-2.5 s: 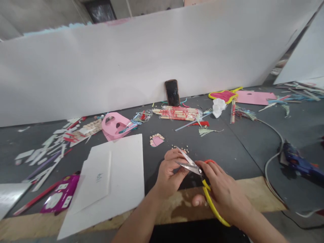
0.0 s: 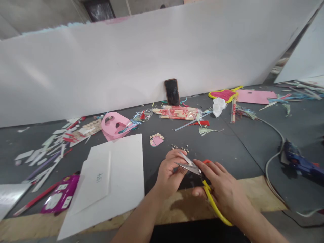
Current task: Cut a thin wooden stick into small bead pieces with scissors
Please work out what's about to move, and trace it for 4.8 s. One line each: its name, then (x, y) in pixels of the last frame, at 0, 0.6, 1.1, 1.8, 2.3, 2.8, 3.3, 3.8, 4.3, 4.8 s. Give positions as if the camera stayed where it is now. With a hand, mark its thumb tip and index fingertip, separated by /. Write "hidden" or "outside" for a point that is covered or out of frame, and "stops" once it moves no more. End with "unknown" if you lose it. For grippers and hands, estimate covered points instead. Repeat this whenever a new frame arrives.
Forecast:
right hand: (201, 181)/(194, 162) (200, 179)/(193, 163) (197, 182)/(193, 164) (204, 182)/(194, 161) (196, 180)/(195, 167) (203, 181)/(194, 162) (197, 180)/(194, 167) (197, 177)/(195, 172) (205, 184)/(194, 160) (195, 180)/(193, 165)

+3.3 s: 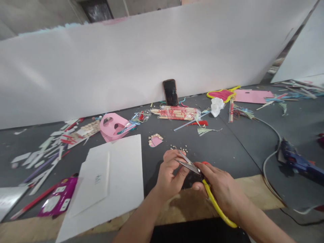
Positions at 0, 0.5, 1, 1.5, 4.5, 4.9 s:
scissors with yellow and red handles: (204, 179) (203, 179) (202, 178) (202, 179) (226, 147) (226, 147)
right hand: (196, 180)/(193, 167) (196, 177)/(194, 171) (204, 183)/(193, 159) (194, 179)/(192, 165) (192, 164)/(189, 160) (201, 178)/(195, 177)

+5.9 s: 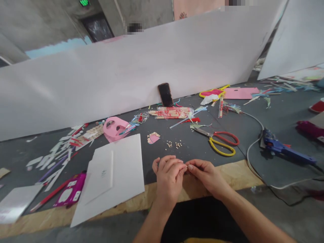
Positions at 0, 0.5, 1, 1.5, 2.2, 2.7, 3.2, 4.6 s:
scissors with yellow and red handles: (213, 138) (213, 138) (213, 138) (213, 138) (213, 138) (213, 138) hidden (216, 160)
short thin wooden stick piece: hidden hidden hidden hidden hidden (177, 154) (174, 155) (182, 159)
left hand: (183, 165)/(186, 167) (172, 162)/(175, 164) (175, 158)/(178, 162) (176, 155)/(179, 155) (179, 153)/(182, 157) (176, 152)/(174, 155) (174, 155)/(170, 152) (181, 159)/(178, 156)
right hand: (188, 164)/(183, 167) (186, 149)/(181, 145) (215, 153)/(210, 151) (214, 158)/(208, 155) (213, 156)/(209, 153) (216, 142)/(214, 137) unknown

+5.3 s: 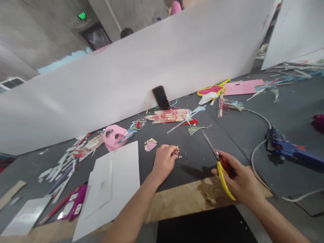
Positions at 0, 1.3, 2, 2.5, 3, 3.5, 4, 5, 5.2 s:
scissors with yellow and red handles: (220, 161) (217, 162) (217, 162) (217, 162) (211, 173) (203, 186) (202, 191) (219, 166) (220, 168)
short thin wooden stick piece: (178, 149) hidden hidden hidden (179, 158) (178, 165) (178, 168) hidden hidden
left hand: (175, 154)/(179, 150) (175, 154)/(177, 152) (171, 152)/(177, 152) (178, 153)/(180, 155) (177, 157)/(179, 160) (179, 165)/(180, 167) (178, 168)/(180, 170) (178, 156)/(180, 159) (180, 151)/(181, 154)

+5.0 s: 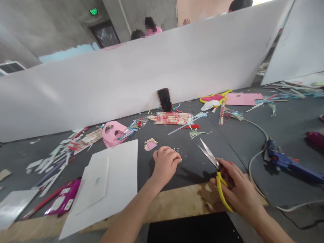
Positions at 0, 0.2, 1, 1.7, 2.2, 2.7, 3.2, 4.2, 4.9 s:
scissors with yellow and red handles: (220, 171) (219, 174) (221, 179) (218, 181) (211, 164) (213, 147) (215, 143) stops
short thin wooden stick piece: hidden hidden hidden hidden hidden (164, 152) (162, 150) (168, 151) (174, 157)
left hand: (179, 159)/(180, 161) (180, 153)/(182, 157) (195, 126)/(195, 128) (196, 125)/(195, 128) (175, 137)/(174, 136) (163, 153)/(162, 152) (163, 151)/(161, 150) (169, 153)/(170, 152) (174, 156)/(176, 158)
right hand: (214, 177)/(216, 160) (216, 179)/(217, 161) (219, 182)/(220, 164) (220, 188)/(217, 166) (213, 176)/(214, 154) (211, 149)/(212, 143) (201, 144)/(196, 137) (184, 147)/(182, 149) (176, 155)/(175, 157)

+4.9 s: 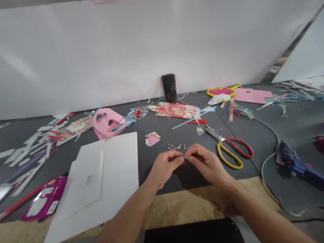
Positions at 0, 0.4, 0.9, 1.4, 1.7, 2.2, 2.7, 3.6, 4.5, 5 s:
short thin wooden stick piece: (185, 157) (185, 159) (185, 158) (185, 158) (182, 157) (182, 162) (185, 158) (185, 159) (185, 157) (179, 149)
left hand: (187, 157)/(187, 158) (187, 159)/(188, 161) (185, 158)/(188, 160) (186, 159)/(186, 162) (182, 158)/(183, 160) (182, 160)/(183, 162) (187, 157)/(188, 159) (186, 159)/(188, 163) (184, 156)/(186, 158) (179, 151)/(180, 152)
right hand: (188, 155)/(187, 158) (187, 157)/(184, 159) (188, 156)/(185, 158) (190, 155)/(185, 154) (199, 147)/(195, 146) (190, 155)/(188, 159) (190, 157)/(187, 159) (189, 157)/(187, 161) (200, 150)/(195, 151) (226, 150)/(226, 143)

